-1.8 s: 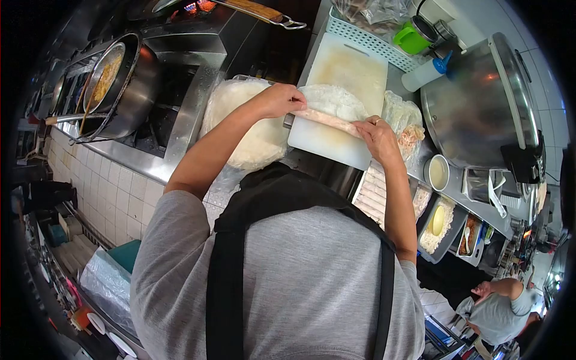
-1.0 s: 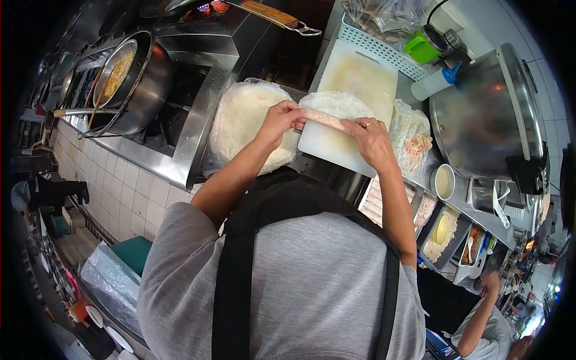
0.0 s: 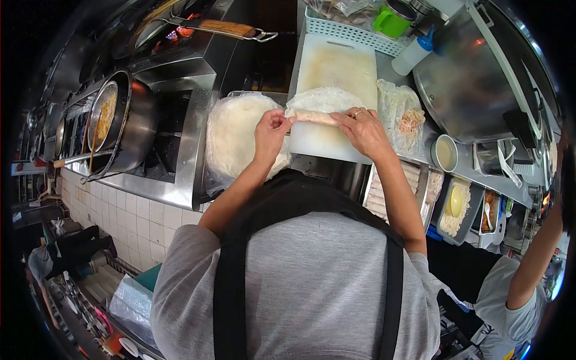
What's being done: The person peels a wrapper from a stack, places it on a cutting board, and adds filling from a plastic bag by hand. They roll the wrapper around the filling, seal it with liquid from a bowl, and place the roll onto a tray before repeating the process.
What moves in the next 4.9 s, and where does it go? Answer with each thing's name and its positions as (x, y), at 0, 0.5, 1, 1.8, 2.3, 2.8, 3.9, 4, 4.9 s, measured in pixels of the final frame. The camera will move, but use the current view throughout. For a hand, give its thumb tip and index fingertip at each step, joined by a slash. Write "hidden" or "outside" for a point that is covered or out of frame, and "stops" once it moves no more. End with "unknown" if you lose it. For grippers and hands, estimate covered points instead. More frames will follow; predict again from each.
filled spring roll: (324, 118) (325, 118) (341, 123) (326, 121) (343, 123) (341, 124) (331, 121) (332, 121) (327, 112)
left hand: (291, 118)/(284, 110) (301, 121)/(302, 117) (299, 124)/(304, 120) (299, 126)/(302, 120) (319, 127)/(332, 120) (366, 136)/(379, 133) (302, 122)/(301, 116) (301, 123)/(302, 117) (303, 103)/(308, 100)
right hand: (343, 127)/(336, 116) (343, 125)/(335, 116) (431, 149)/(443, 144) (318, 103)/(307, 95) (393, 118)/(391, 109) (379, 144)/(382, 139) (362, 135)/(359, 122) (363, 134)/(358, 123) (356, 119)/(351, 112)

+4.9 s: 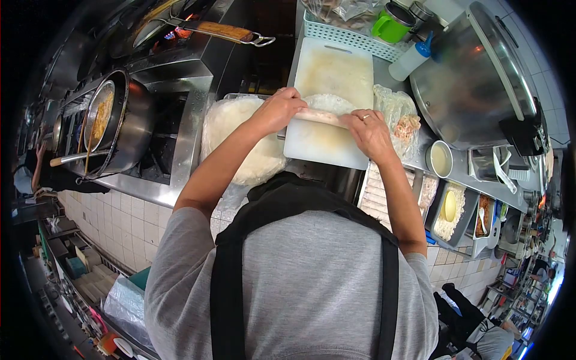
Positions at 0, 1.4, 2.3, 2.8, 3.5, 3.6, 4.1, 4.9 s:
filled spring roll: (322, 117) (320, 106) (335, 100) (336, 121) (363, 111) (358, 110) (360, 118) (361, 120)
left hand: (298, 108)/(304, 105) (300, 98)/(302, 94) (317, 103)/(325, 94) (348, 131)/(359, 118) (372, 120)/(371, 118) (366, 121)/(368, 119) (379, 124)/(370, 120) (374, 122)/(368, 120)
right hand: (351, 124)/(346, 117) (343, 117)/(340, 107) (350, 110)/(346, 98) (428, 162)/(439, 161) (373, 121)/(380, 106) (366, 119)/(371, 106) (366, 116)/(376, 115) (357, 139)/(367, 114)

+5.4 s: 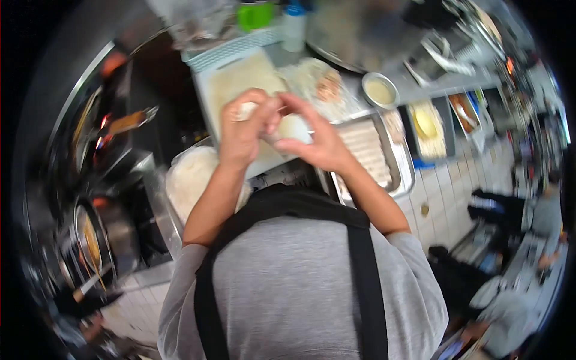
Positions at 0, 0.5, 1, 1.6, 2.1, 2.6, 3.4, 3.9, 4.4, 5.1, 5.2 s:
filled spring roll: (258, 123) (382, 183) (379, 188) (378, 186) (352, 190) stops
thin round white wrapper: (203, 183) (203, 183) (203, 183) (203, 183) (203, 183) (203, 183) (205, 186) (204, 185) (203, 184) (200, 182) (193, 177)
left hand: (274, 100)/(271, 112) (286, 123)/(287, 118) (282, 128)/(284, 124) (282, 130)/(284, 125) (221, 151)/(223, 148) (194, 220)/(189, 217) (192, 218)/(193, 218) (192, 218)/(193, 218) (190, 216)/(192, 215) (198, 224)/(191, 220) (193, 226)/(184, 222)
right hand: (276, 146)/(280, 99) (369, 174)/(369, 172) (372, 191)/(375, 186) (372, 193)/(376, 190) (370, 164)/(372, 165) (231, 215)/(225, 214) (200, 220)/(201, 213) (196, 206)/(199, 206) (198, 210)/(201, 207) (199, 196)/(199, 191) (192, 176)/(193, 172)

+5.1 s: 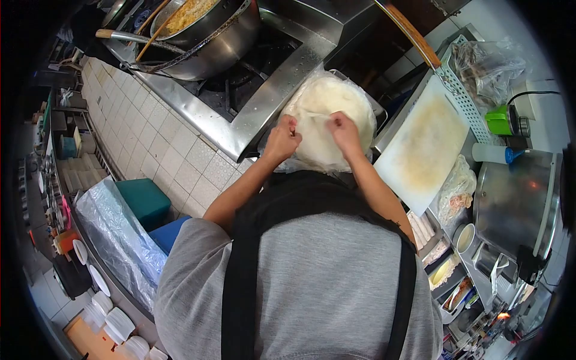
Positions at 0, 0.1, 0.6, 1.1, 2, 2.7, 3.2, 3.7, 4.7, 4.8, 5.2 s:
thin round white wrapper: (331, 112) (331, 102) (378, 98) (427, 176) (436, 153) (422, 158) stops
clear plastic bag of filling: (457, 192) (457, 192) (457, 192) (457, 192) (457, 192) (457, 192) (457, 192) (457, 192) (458, 204) (459, 210) (461, 199)
handful of pink minced filling: hidden hidden hidden hidden hidden hidden (463, 204) (463, 204) (454, 213) (451, 215) (465, 225)
left hand: (295, 135)/(294, 125) (292, 132)/(292, 119) (339, 133)/(333, 104) (357, 119)/(353, 93) (413, 158)/(422, 159) (394, 172)/(402, 170) (403, 170)/(414, 155) (402, 169)/(411, 149) (469, 202)/(467, 199) (472, 210)/(473, 209) (483, 193)/(476, 193)
right hand: (326, 123)/(328, 120) (346, 109)/(347, 107) (409, 107)/(410, 104) (476, 167)/(479, 161) (448, 201)/(453, 194) (448, 217)/(454, 209) (464, 234)/(465, 235) (415, 124)/(424, 111) (472, 223)/(468, 209) (470, 227)/(469, 209) (479, 227)/(477, 216)

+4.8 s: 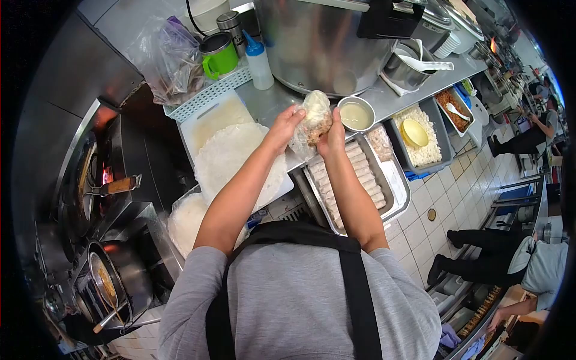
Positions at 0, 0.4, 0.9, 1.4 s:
clear plastic bag of filling: (311, 122) (294, 122) (308, 120) (307, 124)
handful of pink minced filling: (318, 133) (322, 124) (311, 117) (344, 125)
left hand: (304, 112)/(309, 107) (283, 97)/(290, 100) (309, 110)/(302, 101) (303, 109)/(301, 99)
right hand: (337, 108)/(317, 105) (324, 106)/(318, 102) (304, 117)/(309, 101) (356, 104)/(338, 105)

